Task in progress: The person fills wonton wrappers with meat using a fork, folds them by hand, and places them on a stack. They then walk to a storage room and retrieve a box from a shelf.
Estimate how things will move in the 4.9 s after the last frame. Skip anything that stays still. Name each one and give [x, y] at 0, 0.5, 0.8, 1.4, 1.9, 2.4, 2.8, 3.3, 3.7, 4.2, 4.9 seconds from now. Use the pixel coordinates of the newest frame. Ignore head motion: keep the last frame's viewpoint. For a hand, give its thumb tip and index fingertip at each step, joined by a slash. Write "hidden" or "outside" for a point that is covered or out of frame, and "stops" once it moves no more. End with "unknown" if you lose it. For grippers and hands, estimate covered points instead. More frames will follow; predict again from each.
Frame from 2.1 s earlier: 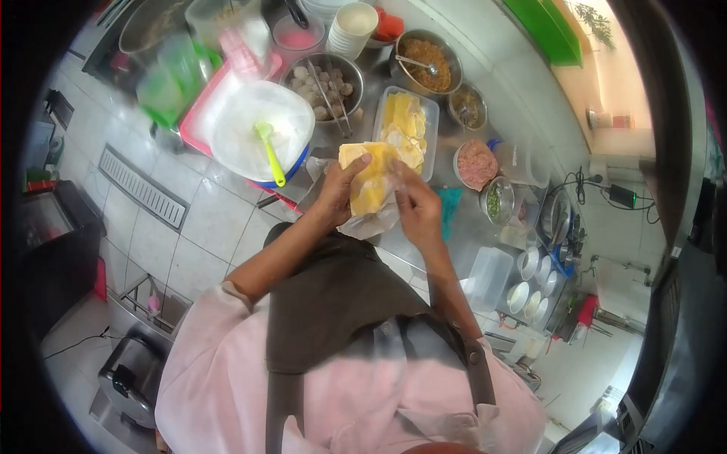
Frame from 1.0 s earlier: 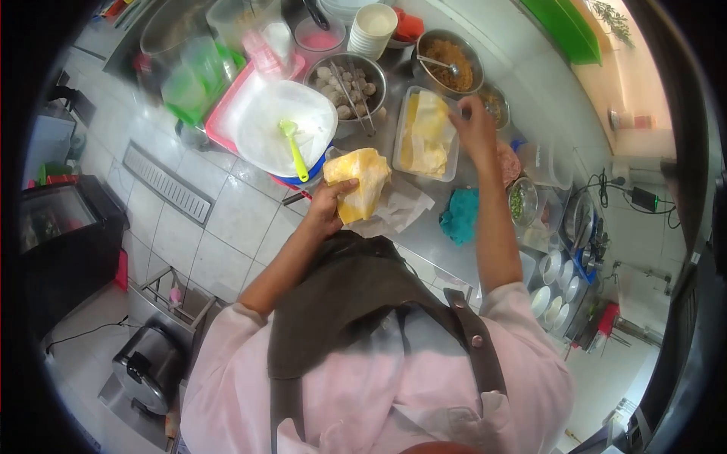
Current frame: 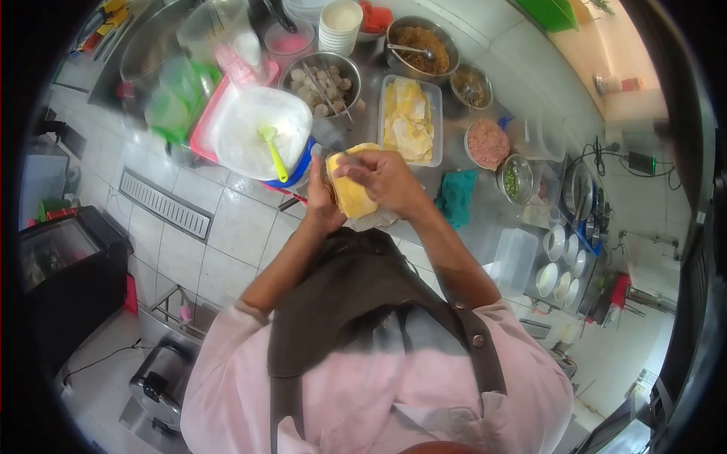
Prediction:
stack of yellow wonton wrappers: [353, 185] [357, 185] [379, 185] [402, 201] [419, 204] [405, 214] [412, 217] [419, 196] [426, 196] [427, 195] [465, 177]
metal fork: [344, 153] [474, 198] [453, 156] hidden hidden hidden [539, 153] [519, 162] [512, 161] [519, 151] [519, 143]
left hand: [321, 156]/[359, 155] [355, 186]/[361, 174] [378, 185]/[382, 173] [403, 203]/[397, 183] [423, 209]/[422, 185] [407, 219]/[404, 200] [415, 219]/[411, 203] [417, 203]/[413, 182] [427, 203]/[419, 181] [427, 199]/[420, 178] [462, 174]/[460, 163]
right hand: [350, 167]/[348, 167] [466, 194]/[465, 191] [458, 166]/[464, 162] [457, 167]/[459, 167] [507, 134]/[509, 126] [505, 142]/[506, 132] [543, 157]/[538, 155] [525, 173]/[521, 174] [516, 172]/[514, 167] [528, 159]/[523, 157] [529, 149]/[525, 148]

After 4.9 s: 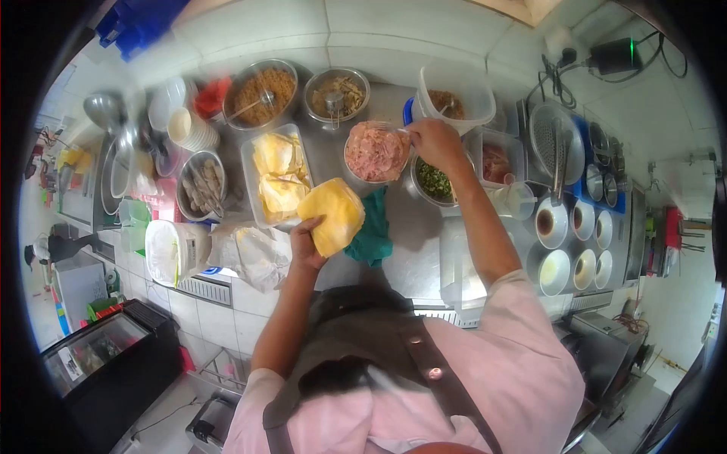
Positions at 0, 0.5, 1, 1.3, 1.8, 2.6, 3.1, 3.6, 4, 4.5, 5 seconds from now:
stack of yellow wonton wrappers: [333, 216] [349, 210] [350, 197] [353, 201] [350, 204] [347, 211] [340, 212] [337, 221] [341, 231] stops
metal fork: [400, 133] [393, 128] [383, 159] [390, 180] [382, 181] [377, 191] [367, 197] [400, 196] [352, 188] stops
folded yellow wonton: hidden hidden hidden hidden hidden [351, 201] [342, 201] [339, 208] [344, 216] [336, 221] [345, 217]
left hand: [319, 218]/[327, 200] [337, 209]/[348, 195] [337, 198]/[350, 183] [339, 200]/[353, 185] [336, 202]/[350, 187] [332, 211]/[347, 193] [323, 209]/[338, 193] [323, 216]/[334, 201] [331, 225]/[339, 207] [327, 227]/[338, 213] [330, 230]/[337, 215]
right hand: [417, 133]/[415, 133] [407, 129]/[401, 129] [399, 169]/[392, 161] [400, 194]/[391, 178] [396, 194]/[388, 181] [396, 202]/[388, 190] [391, 213]/[377, 200] [384, 210]/[381, 200] [353, 212]/[361, 201] [345, 225]/[347, 216] [360, 200]/[362, 191]

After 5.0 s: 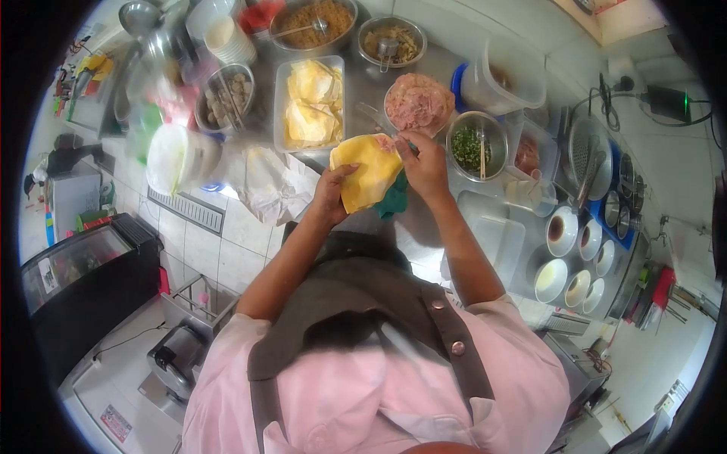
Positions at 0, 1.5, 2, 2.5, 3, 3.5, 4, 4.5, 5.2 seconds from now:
stack of yellow wonton wrappers: [366, 171] [364, 179] [351, 178] [356, 173] [350, 177] [355, 174] [351, 179] [293, 188] [274, 204]
metal fork: [386, 126] [390, 126] hidden hidden hidden [387, 141] [347, 141] [323, 141] [295, 142]
folded yellow wonton: [375, 157] [374, 164] [370, 162] [368, 157] [356, 154] [362, 157] [354, 158] [284, 152] [314, 165]
left hand: [356, 166]/[366, 154] [354, 175]/[372, 163] [348, 177]/[361, 153] [355, 169]/[362, 152] [350, 165]/[358, 153] [359, 165]/[359, 150] [350, 164]/[353, 152] [281, 190]/[293, 177] [260, 206]/[273, 191]
right hand: [396, 143]/[400, 136] [395, 143]/[395, 141] [385, 147]/[388, 156] [377, 150]/[380, 140] [372, 157]/[371, 150] [384, 149]/[388, 137] [361, 164]/[366, 149] [286, 143]/[288, 128] [310, 142]/[311, 135]

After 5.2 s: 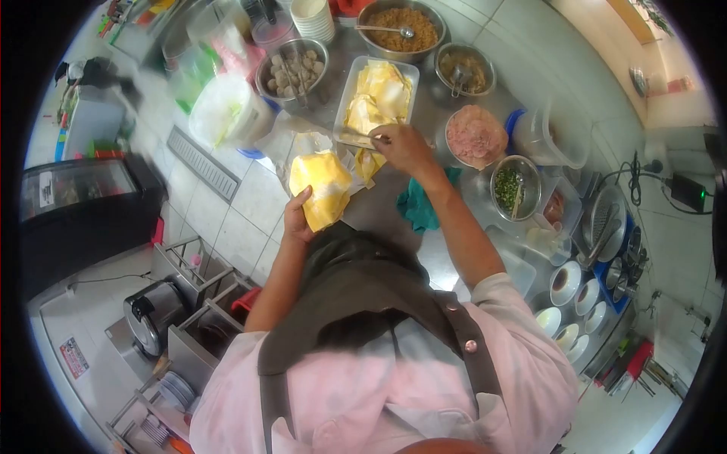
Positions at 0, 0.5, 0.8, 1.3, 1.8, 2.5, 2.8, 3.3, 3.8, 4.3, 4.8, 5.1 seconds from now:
stack of yellow wonton wrappers: [320, 188] [296, 206] [298, 209] [307, 205] [353, 182] [379, 180] [383, 179] [400, 174] [400, 180] [395, 186] [389, 182] [386, 192]
metal fork: [361, 136] [339, 158] [334, 155] [343, 135] [455, 171] [487, 161] [484, 165] [483, 156] [446, 164] [460, 154] [427, 154] [421, 143]
folded yellow wonton: [369, 163] [358, 169] [356, 161] [362, 115] [370, 117] stops
left hand: [307, 187]/[321, 176] [282, 205]/[299, 192] [284, 208]/[301, 196] [293, 204]/[311, 192] [332, 182]/[354, 166] [356, 175]/[373, 159] [367, 175]/[381, 164] [386, 166]/[400, 155] [384, 172]/[407, 158] [376, 178]/[399, 166] [356, 149]/[401, 151] [352, 153]/[398, 154]
right hand: [376, 141]/[378, 134] [362, 165]/[366, 159] [359, 161]/[356, 147] [360, 141]/[356, 136] [447, 180]/[442, 177] [494, 174]/[491, 171] [489, 178]/[483, 176] [486, 165]/[485, 160] [463, 186]/[459, 171] [447, 177]/[454, 185] [398, 164]/[418, 174] [391, 169]/[416, 186]

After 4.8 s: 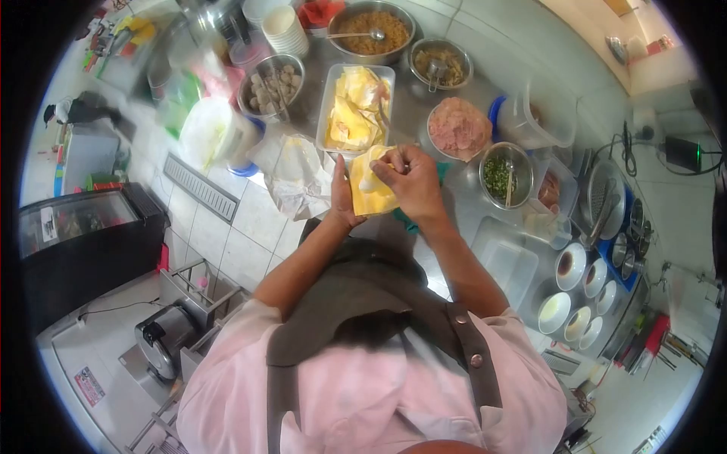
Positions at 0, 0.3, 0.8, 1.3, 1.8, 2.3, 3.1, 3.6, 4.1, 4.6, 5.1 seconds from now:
stack of yellow wonton wrappers: [371, 184] [372, 194] [365, 182] [365, 184] [366, 190] [356, 180] [359, 188] [357, 192] [362, 192] [373, 192] [369, 191]
metal fork: [403, 150] [396, 140] [414, 157] [410, 159] [408, 173] [468, 163] [438, 136] [435, 151] [435, 156] [405, 178] [427, 180]
yellow wonton wrapper with meat: [373, 171] [361, 171] [366, 173] [366, 174] [370, 176] [358, 167] [361, 176] [361, 179] [368, 179] [380, 178] [374, 179]
left hand: [338, 156]/[383, 152] [334, 160]/[379, 155] [347, 168]/[370, 161] [350, 179]/[366, 165] [350, 183]/[370, 171] [338, 178]/[356, 160] [343, 189]/[359, 170] [340, 191]/[357, 175] [346, 191]/[363, 176] [356, 186]/[376, 171] [350, 187]/[373, 170]
right hand: [375, 164]/[396, 172] [369, 170]/[396, 183] [391, 178]/[409, 190] [412, 185]/[421, 186] [439, 187]/[422, 168] [476, 185]/[470, 169] [434, 162]/[435, 146] [426, 175]/[433, 156] [441, 165]/[438, 148] [432, 202]/[415, 182] [459, 195]/[439, 183]

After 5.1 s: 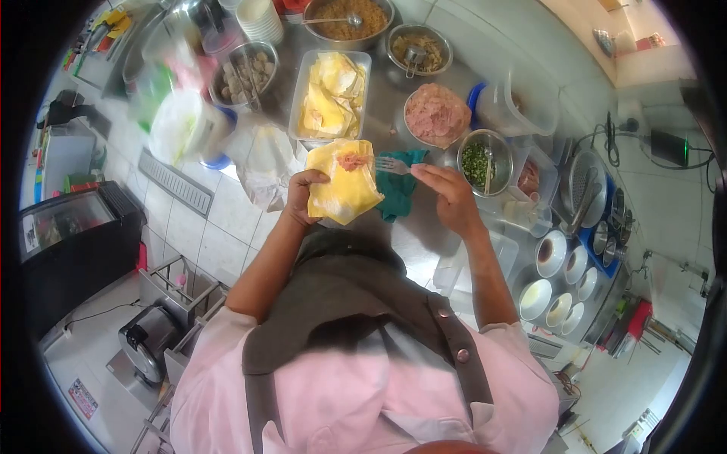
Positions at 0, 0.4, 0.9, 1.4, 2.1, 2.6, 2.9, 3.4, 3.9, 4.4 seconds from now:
stack of yellow wonton wrappers: [343, 180] [355, 178] [354, 180] [356, 182] [342, 174] [356, 167] [415, 127] [385, 127] [353, 155] [337, 172]
metal fork: [403, 168] [399, 166] [369, 151] [381, 156] [389, 140] [393, 146] [462, 116] [455, 130] [434, 143] [370, 156]
yellow wonton wrapper with meat: [349, 168] [367, 168] [367, 170] [364, 170] [351, 154] [362, 144] [423, 105] [392, 107] [358, 136] [346, 153]
left hand: [323, 177]/[347, 159] [341, 181]/[359, 163] [347, 183]/[361, 160] [347, 184]/[363, 163] [327, 171]/[346, 154] [337, 161]/[360, 140] [399, 116]/[421, 105] [368, 119]/[384, 104] [333, 152]/[356, 128] [315, 176]/[339, 148]
right hand: [438, 184]/[417, 171] [387, 175]/[391, 162] [380, 173]/[390, 161] [371, 170]/[378, 163] [401, 158]/[397, 150] [418, 171]/[412, 154] [478, 151]/[477, 128] [460, 154]/[460, 129] [434, 158]/[433, 143] [393, 171]/[384, 157]

